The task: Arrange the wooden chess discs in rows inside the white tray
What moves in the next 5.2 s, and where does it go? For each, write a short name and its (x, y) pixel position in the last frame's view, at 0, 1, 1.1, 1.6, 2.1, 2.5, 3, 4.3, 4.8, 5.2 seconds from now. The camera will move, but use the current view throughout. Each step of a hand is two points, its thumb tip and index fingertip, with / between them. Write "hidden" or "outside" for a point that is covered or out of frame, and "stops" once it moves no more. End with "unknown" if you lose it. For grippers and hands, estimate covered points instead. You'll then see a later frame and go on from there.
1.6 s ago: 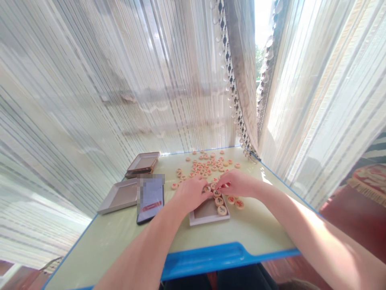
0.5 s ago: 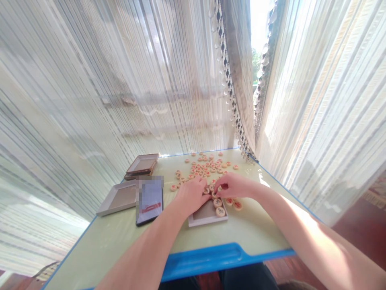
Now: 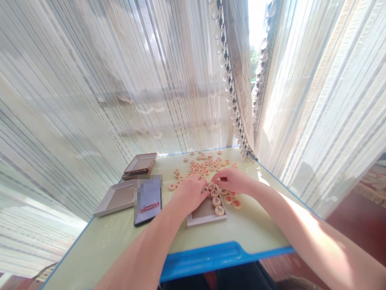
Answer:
left hand: (208, 192)/(205, 189) (205, 190)/(204, 195) (205, 190)/(205, 194) (198, 186)/(203, 186) (199, 184)/(199, 188) (199, 186)/(199, 190) (196, 183)/(197, 189) (197, 186)/(198, 193) (198, 188)/(200, 193) (204, 190)/(201, 192)
right hand: (218, 183)/(213, 184) (224, 173)/(219, 174) (225, 172)/(220, 171) (218, 178)/(218, 177) (220, 177)/(219, 176) (220, 178)/(220, 176) (220, 177)/(222, 177) (211, 185)/(210, 182) (209, 190)/(207, 188) (209, 189)/(207, 186)

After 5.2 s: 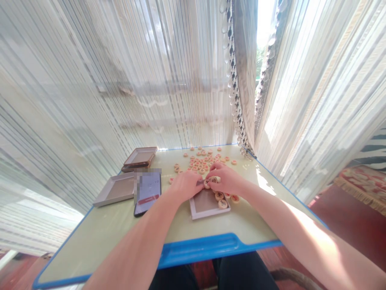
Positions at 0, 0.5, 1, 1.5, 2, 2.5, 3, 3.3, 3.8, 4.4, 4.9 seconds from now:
left hand: (203, 185)/(200, 186) (203, 185)/(200, 186) (204, 185)/(200, 185) (205, 185)/(199, 187) (205, 185)/(200, 186) (204, 185)/(200, 186) (204, 187)/(201, 186) (205, 186)/(201, 185) (204, 186)/(202, 184) (194, 181)/(196, 181) (192, 176)/(193, 182)
right hand: (208, 183)/(206, 181) (207, 186)/(206, 182) (207, 187)/(207, 183) (212, 175)/(211, 171) (215, 173)/(215, 170) (208, 183)/(207, 178) (207, 186)/(207, 184) (207, 186)/(206, 183) (207, 186)/(205, 182) (219, 161)/(215, 161) (219, 168)/(214, 167)

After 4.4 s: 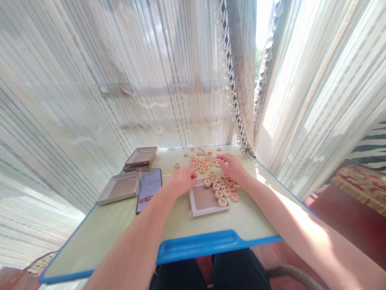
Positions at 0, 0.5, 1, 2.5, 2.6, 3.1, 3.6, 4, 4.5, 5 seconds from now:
wooden chess disc: hidden hidden hidden (220, 170) (220, 171) (204, 180) (198, 192) (202, 191) (206, 189) (208, 189)
left hand: (194, 180)/(196, 180) (193, 175)/(193, 181) (183, 175)/(192, 166) (196, 174)/(200, 176) (196, 175)/(201, 175) (193, 178)/(196, 181) (193, 179)/(194, 185) (193, 179)/(194, 185) (193, 179)/(193, 185) (200, 180)/(196, 183)
right hand: (219, 160)/(215, 160) (219, 167)/(214, 167) (219, 165)/(214, 163) (217, 171)/(217, 170) (218, 171)/(218, 171) (205, 183)/(204, 179) (201, 196)/(197, 193) (203, 193)/(202, 193) (207, 190)/(206, 191) (207, 181)/(203, 179)

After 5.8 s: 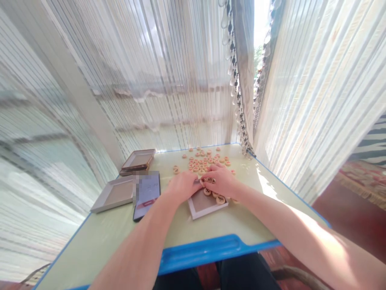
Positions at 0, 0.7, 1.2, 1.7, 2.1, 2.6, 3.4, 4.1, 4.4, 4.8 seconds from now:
left hand: (202, 184)/(196, 185) (200, 184)/(196, 185) (201, 183)/(196, 185) (200, 183)/(199, 180) (198, 184)/(200, 174) (195, 183)/(200, 176) (193, 183)/(199, 180) (193, 182)/(199, 181) (191, 178)/(195, 180) (188, 176)/(192, 178)
right hand: (204, 182)/(202, 180) (204, 184)/(202, 181) (205, 178)/(203, 174) (204, 184)/(202, 181) (205, 184)/(203, 182) (206, 183)/(204, 180) (210, 194)/(206, 193) (209, 192)/(206, 193) (209, 182)/(207, 181) (220, 168)/(217, 166)

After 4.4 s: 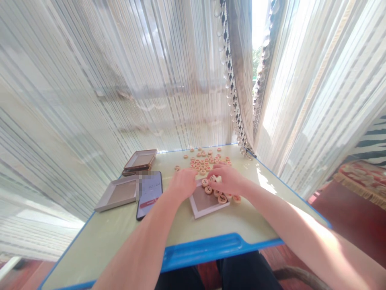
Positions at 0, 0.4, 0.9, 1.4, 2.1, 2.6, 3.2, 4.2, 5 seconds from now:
left hand: (192, 178)/(196, 179) (189, 175)/(193, 178) (181, 175)/(190, 169) (177, 177)/(186, 172) (191, 173)/(191, 176) (198, 173)/(199, 168) (198, 174)/(197, 173) (194, 180)/(194, 183) (193, 177)/(195, 181)
right hand: (210, 182)/(208, 180) (220, 167)/(217, 166) (224, 165)/(221, 164) (229, 165)/(225, 165) (222, 167)/(219, 166) (221, 167)/(219, 166) (221, 167)/(216, 165) (222, 169)/(218, 168) (221, 171)/(217, 170)

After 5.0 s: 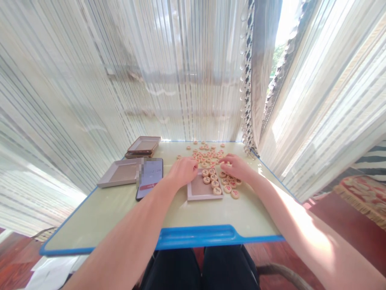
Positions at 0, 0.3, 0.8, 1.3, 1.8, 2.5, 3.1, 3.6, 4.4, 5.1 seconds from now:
left hand: (194, 168)/(196, 172) (192, 168)/(195, 172) (192, 168)/(195, 171) (192, 168)/(195, 172) (192, 168)/(194, 173) (195, 165)/(196, 170) (194, 167)/(198, 169) (199, 171)/(200, 173) (201, 174)/(201, 175) (201, 170)/(200, 172)
right hand: (222, 166)/(219, 165) (219, 164)/(219, 167) (209, 176)/(205, 172) (206, 182)/(202, 179) (207, 182)/(201, 179) (211, 171)/(208, 172) (213, 163)/(212, 171) (217, 163)/(220, 170) (225, 166)/(221, 165) (223, 165)/(221, 164)

